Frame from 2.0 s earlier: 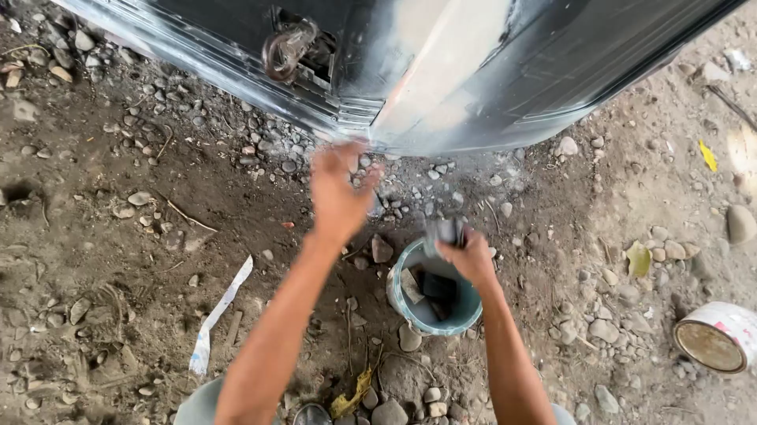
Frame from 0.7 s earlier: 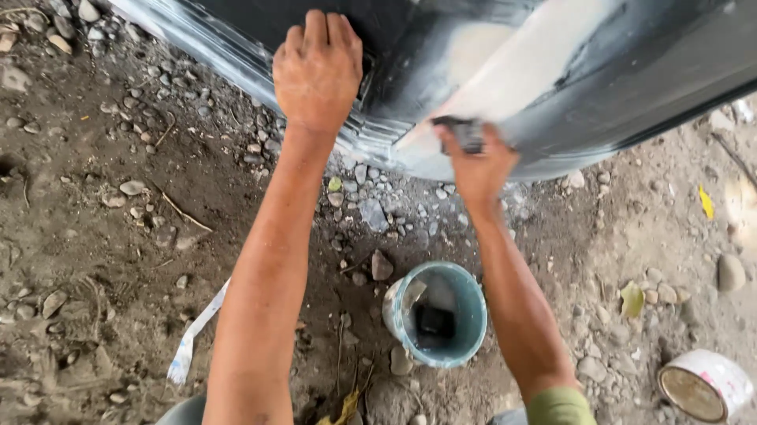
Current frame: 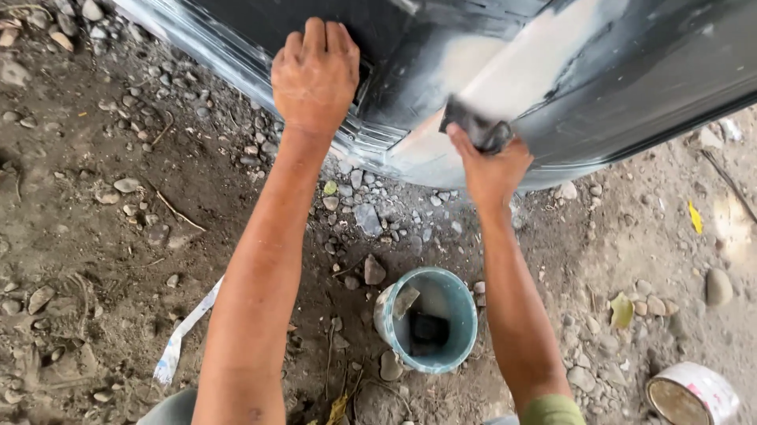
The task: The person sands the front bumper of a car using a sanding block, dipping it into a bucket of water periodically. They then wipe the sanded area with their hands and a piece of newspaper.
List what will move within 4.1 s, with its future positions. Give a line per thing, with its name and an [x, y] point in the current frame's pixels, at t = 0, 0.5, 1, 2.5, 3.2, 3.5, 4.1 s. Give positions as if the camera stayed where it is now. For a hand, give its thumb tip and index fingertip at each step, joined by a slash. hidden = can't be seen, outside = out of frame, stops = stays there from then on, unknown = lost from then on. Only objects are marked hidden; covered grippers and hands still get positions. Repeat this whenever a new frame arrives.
dark sanding block wrapped in sandpaper: [475, 125] [471, 138] [459, 146] [677, 47] [478, 169] [458, 175] [464, 180]
left hand: [343, 30]/[332, 52] [343, 27]/[329, 42] [343, 26]/[331, 51] [349, 47]/[338, 75] [343, 38]/[332, 64] stops
right hand: [447, 128]/[462, 136] [453, 125]/[469, 131] [443, 141]/[457, 148] [604, 24]/[653, 54] [454, 162]/[474, 170] [439, 168]/[456, 179] [440, 164]/[451, 179]

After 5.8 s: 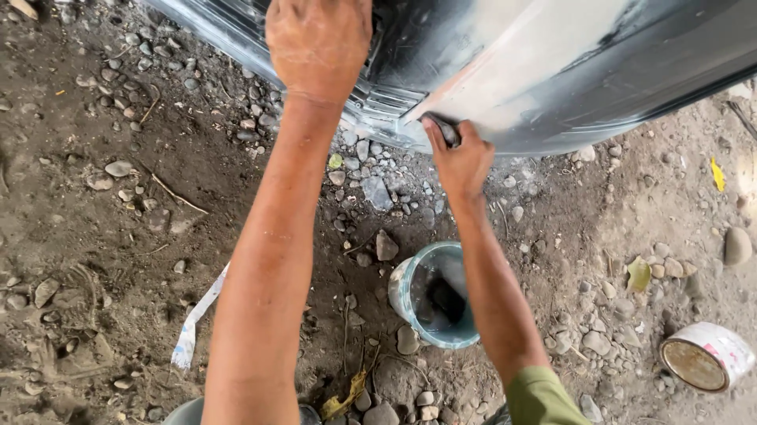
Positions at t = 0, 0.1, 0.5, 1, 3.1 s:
dark sanding block wrapped in sandpaper: [442, 129] [424, 141] [436, 132] [423, 129] [428, 138]
left hand: outside outside outside outside outside/[334, 7]
right hand: [426, 129]/[440, 139] [417, 129]/[432, 144] [420, 130]/[428, 143] [413, 134]/[424, 145] [421, 128]/[437, 137]

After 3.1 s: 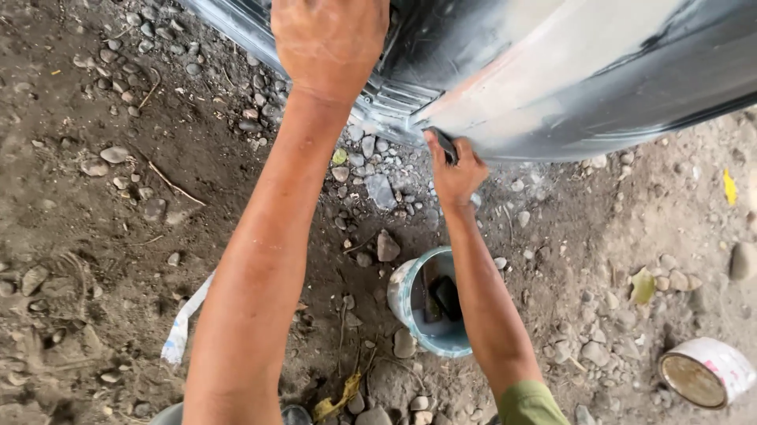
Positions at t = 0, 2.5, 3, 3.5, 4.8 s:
dark sanding block wrapped in sandpaper: [442, 143] [444, 143] [429, 142] [473, 130] [613, 89]
right hand: [436, 132]/[452, 141] [438, 140]/[448, 148] [434, 130]/[441, 138] [455, 125]/[461, 133] [569, 89]/[563, 92]

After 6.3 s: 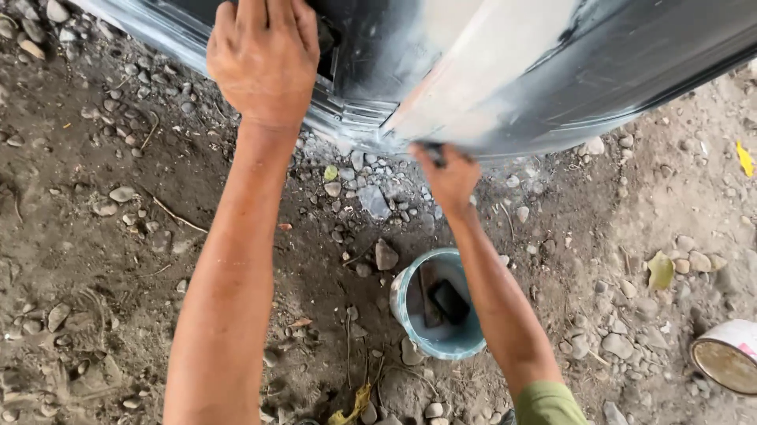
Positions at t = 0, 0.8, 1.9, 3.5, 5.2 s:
dark sanding block wrapped in sandpaper: [431, 151] [441, 277] [554, 94] [569, 76] [584, 78]
left hand: outside [290, 1]/[281, 5] [271, 1]/[269, 31] unknown
right hand: [428, 136]/[440, 139] [449, 286]/[451, 283] [501, 98]/[520, 102] [522, 82]/[557, 67] [552, 62]/[567, 63]

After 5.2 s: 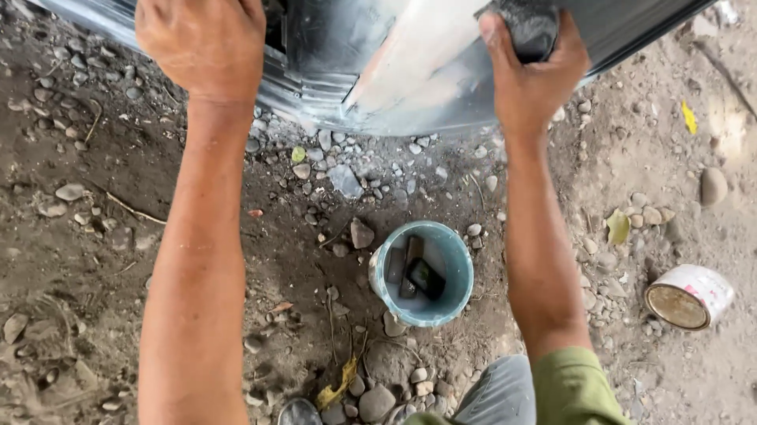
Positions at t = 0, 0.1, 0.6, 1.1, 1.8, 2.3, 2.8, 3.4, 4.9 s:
dark sanding block wrapped in sandpaper: [525, 26] [465, 72] [502, 39] [441, 80] [479, 58] [440, 100] [479, 67] [437, 93] [450, 144]
left hand: outside outside outside outside outside outside/[237, 11] outside/[224, 3] outside outside
right hand: [495, 12]/[509, 12] [442, 62]/[446, 57] [476, 36]/[491, 29] [421, 83]/[444, 75] [454, 52]/[470, 43] [421, 99]/[438, 85] [470, 61]/[488, 65] [420, 89]/[438, 91] [450, 141]/[452, 120]

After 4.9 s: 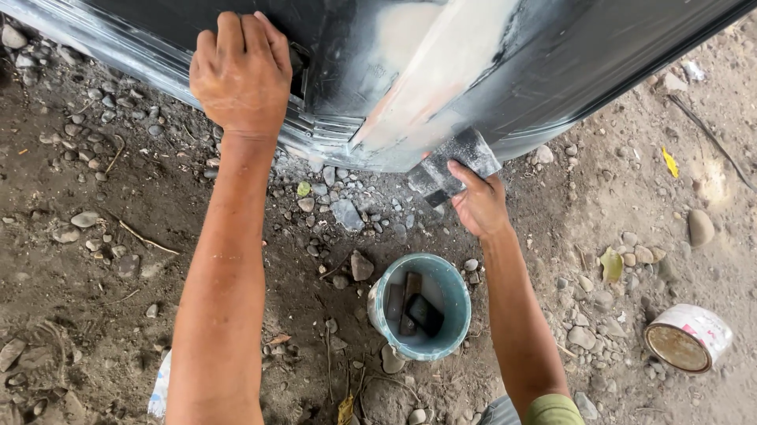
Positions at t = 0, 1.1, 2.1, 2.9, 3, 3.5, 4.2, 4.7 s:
dark sanding block wrapped in sandpaper: [453, 166] [448, 119] [444, 120] [427, 145] [475, 108] [418, 137] [430, 122] [417, 134]
right hand: [452, 164]/[454, 146] [425, 113]/[442, 121] [450, 91]/[448, 100] [409, 132]/[418, 132] [448, 96]/[449, 98] [421, 113]/[432, 117] [404, 104]/[420, 101] [404, 115]/[421, 113]

